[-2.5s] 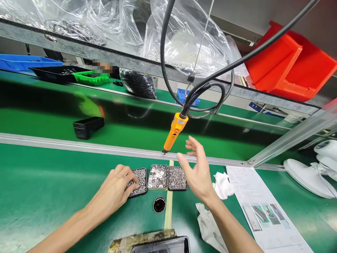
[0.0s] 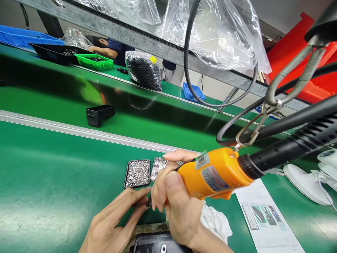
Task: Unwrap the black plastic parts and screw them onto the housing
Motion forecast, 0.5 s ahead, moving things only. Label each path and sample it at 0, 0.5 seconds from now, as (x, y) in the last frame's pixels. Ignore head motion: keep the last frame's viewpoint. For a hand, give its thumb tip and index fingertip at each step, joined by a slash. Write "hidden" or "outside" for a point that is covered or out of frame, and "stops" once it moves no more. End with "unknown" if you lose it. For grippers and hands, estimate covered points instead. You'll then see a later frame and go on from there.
right hand: (170, 169)/(170, 158) (173, 163)/(172, 156)

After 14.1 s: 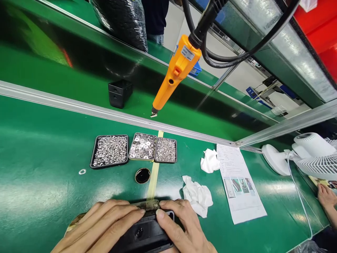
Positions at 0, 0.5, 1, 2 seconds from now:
right hand: (158, 252)/(159, 213) outside/(159, 214) (194, 172)/(197, 148) (160, 83)/(171, 77)

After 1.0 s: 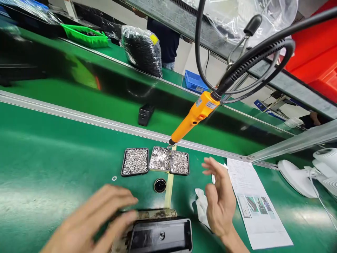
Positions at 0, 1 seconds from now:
orange electric screwdriver: (194, 117) (192, 102)
left hand: (128, 215)/(134, 200) (112, 182)/(116, 178)
right hand: (208, 182)/(210, 161) (179, 109)/(186, 103)

